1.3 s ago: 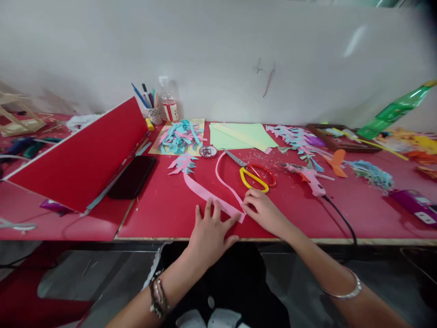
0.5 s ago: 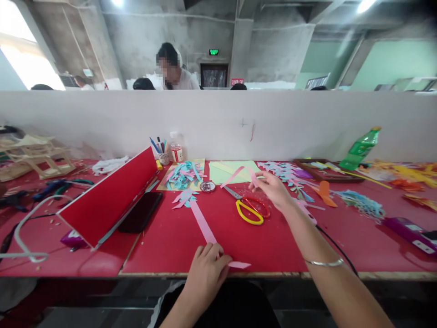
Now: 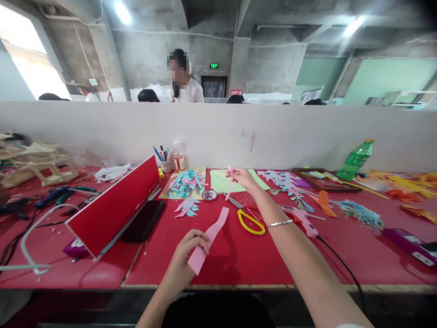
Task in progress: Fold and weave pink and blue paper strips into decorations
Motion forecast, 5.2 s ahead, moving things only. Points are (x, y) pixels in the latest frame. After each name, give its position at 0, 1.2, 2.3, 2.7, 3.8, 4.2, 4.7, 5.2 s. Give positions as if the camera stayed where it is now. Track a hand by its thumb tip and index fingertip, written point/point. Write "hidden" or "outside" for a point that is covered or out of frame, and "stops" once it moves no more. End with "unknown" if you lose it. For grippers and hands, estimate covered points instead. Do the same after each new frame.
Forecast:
wide pink paper strip: (210, 237) (211, 244) (224, 255) (231, 254) (228, 259) (227, 259) (227, 259) (228, 255)
thin pink paper offcut: (231, 181) (225, 189) stops
left hand: (205, 252)/(209, 255) (197, 235)/(190, 249) (212, 259)/(212, 264) (206, 258)/(209, 262) (206, 258)/(203, 263) (204, 257)/(196, 261) (189, 257)/(184, 261) (208, 272)/(214, 259)
right hand: (231, 174)/(227, 174) (230, 242)/(229, 245) (239, 257)/(233, 260) (271, 249)/(261, 243) (231, 258)/(235, 263) stops

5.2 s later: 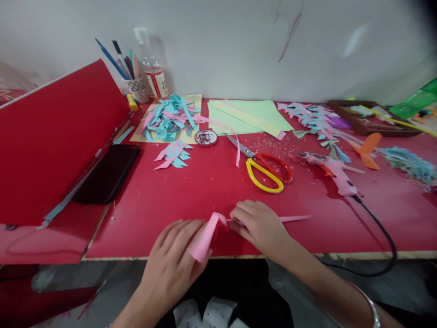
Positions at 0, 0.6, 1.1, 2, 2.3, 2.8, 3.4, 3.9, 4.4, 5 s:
wide pink paper strip: (228, 221) (230, 223) (229, 222) (228, 223) (227, 221) (221, 223) (219, 216) (215, 215) stops
left hand: (199, 247)/(208, 233) (229, 263)/(224, 227) (227, 262)/(218, 228) (197, 245)/(186, 220) (218, 229)/(218, 229) (202, 229)/(191, 236) (204, 221)/(199, 226) (197, 219)/(188, 227) (178, 224)/(169, 232) (177, 230)/(189, 218)
right hand: (230, 220)/(238, 224) (231, 220)/(237, 223) (231, 221)/(237, 223) (232, 221)/(236, 224) (234, 225)/(230, 224) (225, 219)/(231, 221) (223, 217)/(226, 220) (220, 214)/(229, 217) (220, 214)/(232, 217) (224, 213)/(234, 215)

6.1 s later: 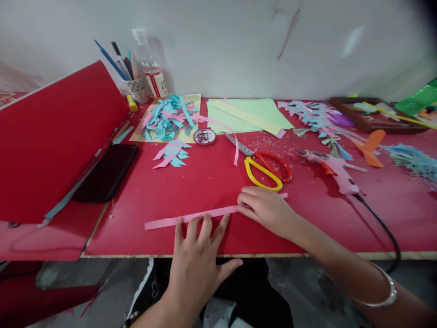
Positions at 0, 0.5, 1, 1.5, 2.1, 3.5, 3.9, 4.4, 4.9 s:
wide pink paper strip: (216, 212) (215, 213) (212, 213) (212, 212) (213, 212) (229, 152) (228, 170) (223, 181) (220, 166)
left hand: (240, 257)/(228, 215) (237, 255)/(227, 214) (236, 254)/(226, 214) (236, 254)/(226, 214) (229, 248)/(224, 214) unknown
right hand: (237, 206)/(245, 209) (248, 206)/(255, 208) (257, 203)/(262, 202) (270, 200)/(273, 199) (293, 194)/(286, 195) (244, 157)/(240, 162) (235, 170)/(232, 174) (229, 180)/(232, 186) (255, 160)/(258, 165)

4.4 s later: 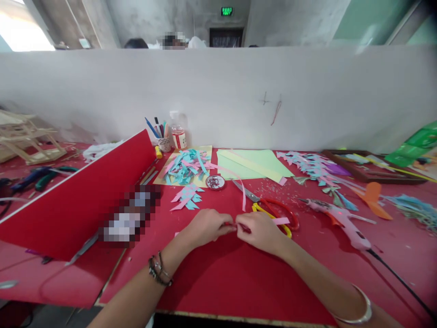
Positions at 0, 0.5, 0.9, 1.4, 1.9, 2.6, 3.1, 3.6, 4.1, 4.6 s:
wide pink paper strip: (235, 226) (232, 211) (231, 213) (229, 218) (232, 223) (222, 194) (235, 217) (228, 219) (226, 213) (225, 212)
left hand: (235, 226)/(228, 230) (217, 212)/(211, 221) (218, 215)/(212, 223) (224, 215)/(223, 219) (224, 218)/(220, 223) (186, 186)/(183, 188) (235, 221)/(232, 217) (226, 218)/(219, 218) (220, 215)/(214, 214) (220, 214)/(213, 213)
right hand: (240, 226)/(243, 232) (263, 207)/(267, 212) (254, 204)/(250, 196) (239, 218)/(240, 225) (237, 220)/(242, 230) (258, 198)/(264, 208) (242, 215)/(243, 222) (235, 219)/(236, 222) (236, 212)/(236, 213) (237, 211)/(237, 212)

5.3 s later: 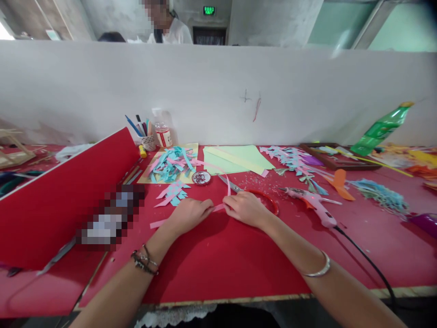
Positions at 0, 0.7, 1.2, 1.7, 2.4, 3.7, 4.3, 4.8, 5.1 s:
wide pink paper strip: (216, 209) (220, 210) (219, 215) (208, 201) (210, 216) (220, 182) (222, 212) (211, 195) (209, 199)
left hand: (213, 209)/(207, 209) (217, 210)/(210, 211) (216, 214)/(210, 216) (193, 200)/(191, 204) (202, 214)/(201, 218) (160, 174)/(162, 172) (217, 213)/(214, 217) (194, 194)/(192, 199) (200, 199)/(198, 203)
right hand: (227, 205)/(228, 207) (229, 208)/(230, 210) (225, 213)/(228, 217) (247, 198)/(249, 201) (215, 216)/(222, 220) (244, 183)/(248, 195) (225, 212)/(225, 216) (246, 193)/(247, 198) (234, 196)/(231, 191)

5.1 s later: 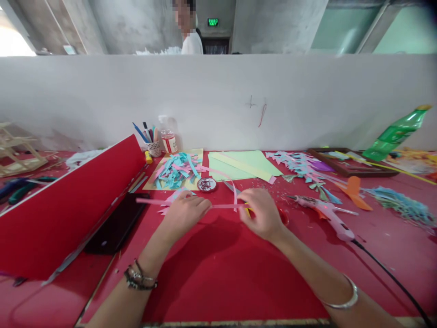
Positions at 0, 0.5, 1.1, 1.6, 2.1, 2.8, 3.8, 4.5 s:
wide pink paper strip: (215, 207) (221, 221) (214, 202) (218, 191) (228, 218) (222, 215) stops
left hand: (206, 206)/(203, 211) (215, 218)/(214, 221) (189, 199)/(187, 203) (180, 191)/(182, 188) (226, 221)/(218, 222) (215, 215)/(205, 223) (215, 216)/(210, 216) (203, 212)/(202, 216)
right hand: (242, 204)/(237, 199) (225, 219)/(225, 223) (244, 202)/(247, 210) (253, 194)/(255, 203) (239, 213)/(238, 218) (246, 210)/(249, 217) (226, 216)/(222, 214) (233, 212)/(240, 222)

